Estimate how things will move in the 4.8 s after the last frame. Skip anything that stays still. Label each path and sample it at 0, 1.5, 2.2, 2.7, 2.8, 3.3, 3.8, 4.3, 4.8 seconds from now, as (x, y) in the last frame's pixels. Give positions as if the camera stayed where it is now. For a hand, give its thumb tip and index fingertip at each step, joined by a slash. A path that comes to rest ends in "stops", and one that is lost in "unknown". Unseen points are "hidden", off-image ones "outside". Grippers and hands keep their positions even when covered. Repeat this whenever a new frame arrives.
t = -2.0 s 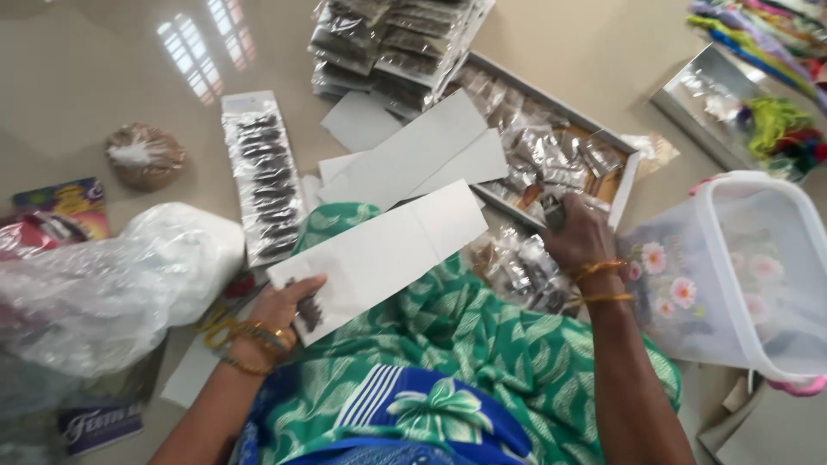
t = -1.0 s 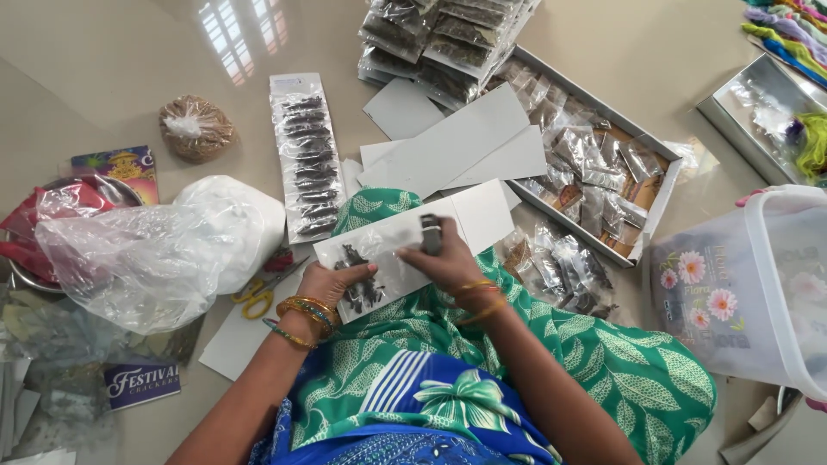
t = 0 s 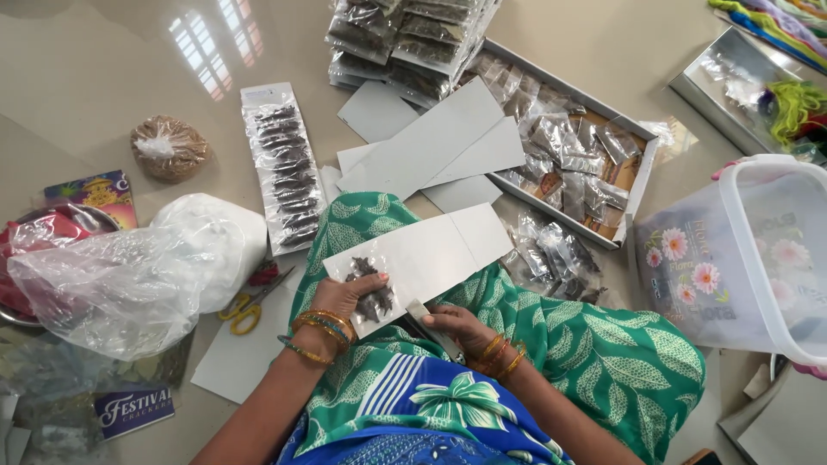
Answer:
white card strip with clove packets: (416, 265) (470, 241) (373, 250) (385, 249) (383, 245) (382, 247) (418, 227) (449, 234) (417, 239)
small metal stapler: (433, 328) (424, 338) (560, 243) (396, 243) (396, 241) (429, 260) (425, 298) (426, 320) (456, 305)
small clear packet of cloves: (371, 288) (380, 318) (314, 302) (333, 291) (332, 289) (334, 292) (360, 296) (366, 318) (351, 314)
small clear packet of cloves: hidden hidden hidden (352, 279) (352, 278) (355, 280) (378, 280) (385, 305) (372, 301)
left hand: (385, 278)/(381, 270) (399, 298)/(395, 278) (335, 274)/(336, 247) (363, 226)/(350, 244) (361, 258)/(349, 253) (352, 263)/(349, 250) (377, 262)/(381, 248) (403, 284)/(394, 264) (385, 274)/(389, 254)
right hand: (426, 319)/(414, 322) (411, 311)/(410, 288) (560, 254)/(568, 242) (378, 268)/(388, 244) (377, 264)/(389, 241) (405, 264)/(420, 248) (414, 282)/(406, 285) (404, 296)/(408, 274) (448, 280)/(441, 267)

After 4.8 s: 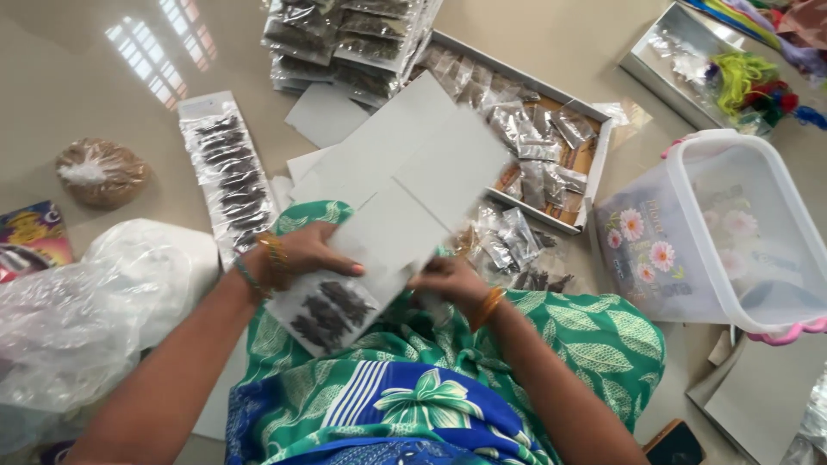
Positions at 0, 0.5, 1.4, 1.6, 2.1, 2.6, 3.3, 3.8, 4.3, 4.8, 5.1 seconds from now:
white card strip with clove packets: (388, 235) (350, 243) (351, 241) (348, 241) (354, 240) (370, 228) (390, 220) (375, 235) (354, 205) (345, 205) (348, 216)
small metal stapler: (433, 297) (498, 246) (400, 257) (396, 266) (411, 308) (380, 282) (394, 292) (405, 299) (504, 243) (496, 246) (474, 249)
small clear packet of cloves: (326, 316) (296, 318) (309, 307) (309, 307) (301, 305) (303, 307) (308, 320) (301, 322) (295, 309) (301, 304) (314, 314)
small clear packet of cloves: (346, 301) (316, 301) (328, 288) (327, 290) (320, 287) (323, 290) (324, 303) (317, 307) (305, 289) (311, 284) (322, 293)
small clear packet of cloves: hidden (519, 233) (339, 257) (344, 267) (336, 265) (339, 270) (342, 285) (335, 289) (317, 269) (321, 262) (330, 273)
left hand: (356, 274)/(361, 252) (328, 272)/(330, 255) (326, 204)/(340, 232) (338, 256)/(338, 253) (335, 251)/(336, 249) (337, 253)/(340, 249) (354, 271)/(352, 258) (343, 272)/(348, 248) (318, 243)/(334, 231) (319, 237)/(332, 227) (331, 247)/(342, 227)
right hand: (422, 273)/(415, 260) (499, 267)/(509, 246) (377, 257)/(390, 250) (377, 265)/(390, 256) (406, 286)/(399, 283) (362, 260)/(362, 268) (357, 273)/(360, 263) (393, 274)/(389, 260) (498, 250)/(524, 231) (486, 262)/(509, 247) (463, 259)/(478, 245)

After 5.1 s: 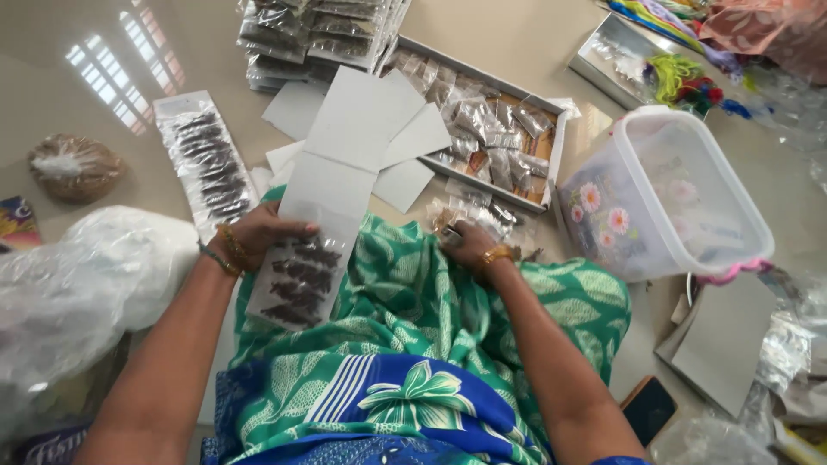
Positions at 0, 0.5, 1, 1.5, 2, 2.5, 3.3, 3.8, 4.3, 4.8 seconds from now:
white card strip with clove packets: (327, 196) (233, 195) (259, 207) (261, 209) (266, 203) (231, 211) (269, 195) stops
long grey cardboard strip: (397, 101) (397, 101) (397, 101) (397, 101) (334, 87) (347, 90) stops
long grey cardboard strip: (415, 138) (415, 138) (415, 138) (415, 138) (336, 131) (343, 122) stops
grey cardboard strip: (295, 111) (295, 111) (295, 111) (346, 103) (288, 52) (302, 47) stops
small clear packet of cloves: (297, 294) (255, 358) (277, 320) (276, 316) (283, 305) (290, 290) (301, 268) stops
small clear packet of cloves: (304, 274) (256, 333) (274, 299) (274, 298) (281, 285) (285, 268) (292, 242) stops
small clear packet of cloves: (311, 253) (255, 307) (275, 276) (274, 275) (280, 262) (281, 245) (283, 217) stops
small clear packet of cloves: hidden hidden hidden hidden hidden hidden (452, 145) (365, 150) stops
small clear packet of cloves: hidden hidden hidden hidden hidden hidden hidden hidden (410, 167) (363, 193)
left hand: (312, 226)/(321, 209) (244, 274)/(265, 245) (262, 248)/(271, 238) (261, 248)/(273, 236) (269, 237)/(277, 227) (230, 231)/(240, 217) (269, 205)/(255, 195) (268, 202)/(253, 193) (272, 200)/(256, 191) (274, 203)/(260, 192)
right hand: (441, 244)/(455, 231) (420, 260)/(422, 253) (419, 212)/(422, 216) (442, 153)/(444, 147) (380, 122)/(393, 100) (455, 259)/(459, 227) (467, 196)/(462, 187) (432, 205)/(432, 187) (424, 176)/(429, 172) (487, 246)/(497, 225)

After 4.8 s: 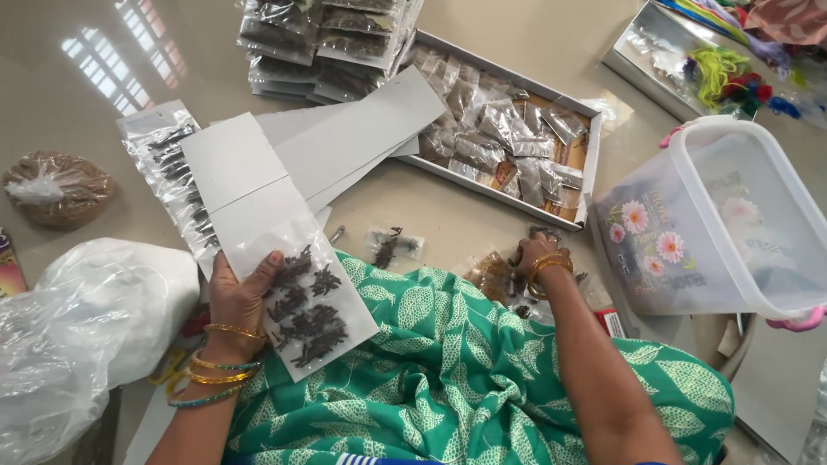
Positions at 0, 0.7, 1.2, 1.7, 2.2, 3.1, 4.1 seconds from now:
white card strip with clove packets: (275, 245) (295, 250) (289, 248) (292, 248) (286, 249) (283, 252) (290, 245)
small clear packet of cloves: (309, 324) (306, 337) (297, 335) (300, 344) (293, 344) (289, 341) (292, 336)
small clear packet of cloves: (301, 294) (304, 305) (294, 302) (302, 312) (296, 313) (294, 311) (295, 305)
small clear packet of cloves: hidden (420, 225) (418, 202) stops
small clear packet of cloves: hidden hidden (535, 238) (472, 208) (389, 233) (389, 233) hidden
left hand: (277, 255)/(260, 238) (282, 258)/(280, 238) (276, 257)/(271, 239) (284, 263)/(279, 238) stops
right hand: (514, 277)/(525, 253) (418, 247)/(435, 249) (534, 258)/(528, 236) (463, 217)/(478, 203) (528, 233)/(534, 223) (528, 216)/(539, 207) (444, 240)/(452, 200)

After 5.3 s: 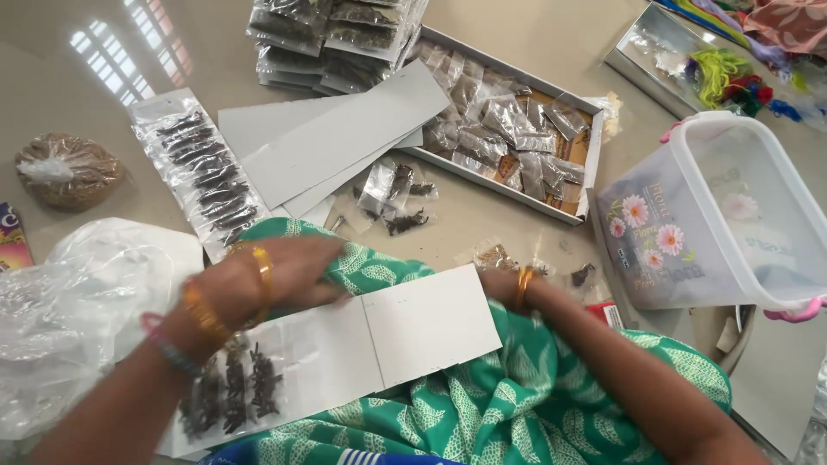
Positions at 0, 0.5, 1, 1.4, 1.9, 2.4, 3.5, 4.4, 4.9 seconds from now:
translucent floral plastic bin: (711, 214) (711, 214) (711, 214) (711, 214) (711, 214) (711, 214) (711, 214) (700, 213) (695, 207)
small packet of brown spice: (494, 261) (478, 271) (482, 272) (513, 166) stops
left hand: (342, 308)/(344, 269) (462, 334)/(450, 324) (469, 318)/(467, 298) (465, 318)/(447, 320) (465, 318)/(447, 320) (466, 316)/(445, 321) (469, 317)/(449, 322) (470, 305)/(449, 312) (470, 302)/(449, 310)
right hand: (464, 288)/(456, 278) (474, 290)/(481, 256) (489, 273)/(496, 246) (532, 246)/(548, 217) (496, 253)/(510, 225) (483, 281)/(507, 263) (646, 202)/(680, 199) (702, 208)/(698, 212) (700, 269)/(696, 260)

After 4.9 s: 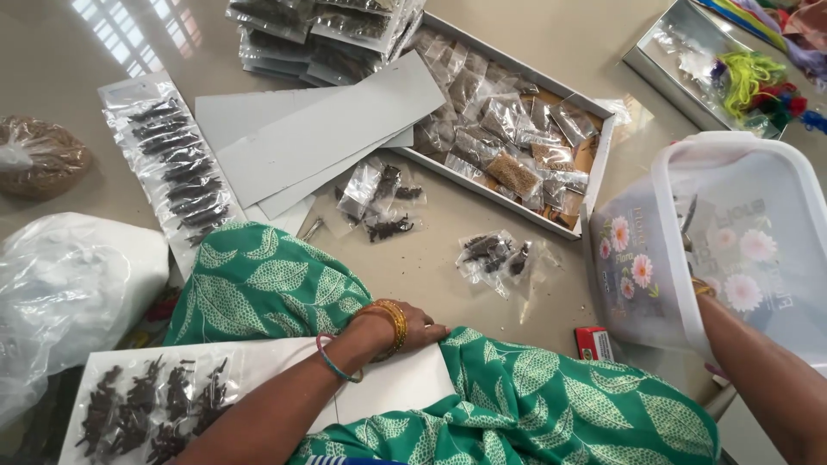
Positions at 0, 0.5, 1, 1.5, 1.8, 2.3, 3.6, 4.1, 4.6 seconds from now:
translucent floral plastic bin: (717, 245) (710, 261) (719, 263) (727, 267) (727, 267) (727, 267) (719, 259) (720, 265) (712, 256)
bunch of brown spice packets: hidden hidden (749, 255) (754, 298) (583, 283) (547, 172) (545, 182) stops
right hand: (715, 314)/(711, 301) (718, 233)/(717, 219) (719, 271)/(720, 248) (732, 301)/(742, 277) (603, 258)/(613, 241) (602, 155)/(634, 146) (709, 255)/(710, 250) (680, 252)/(680, 245) (639, 225)/(640, 217)

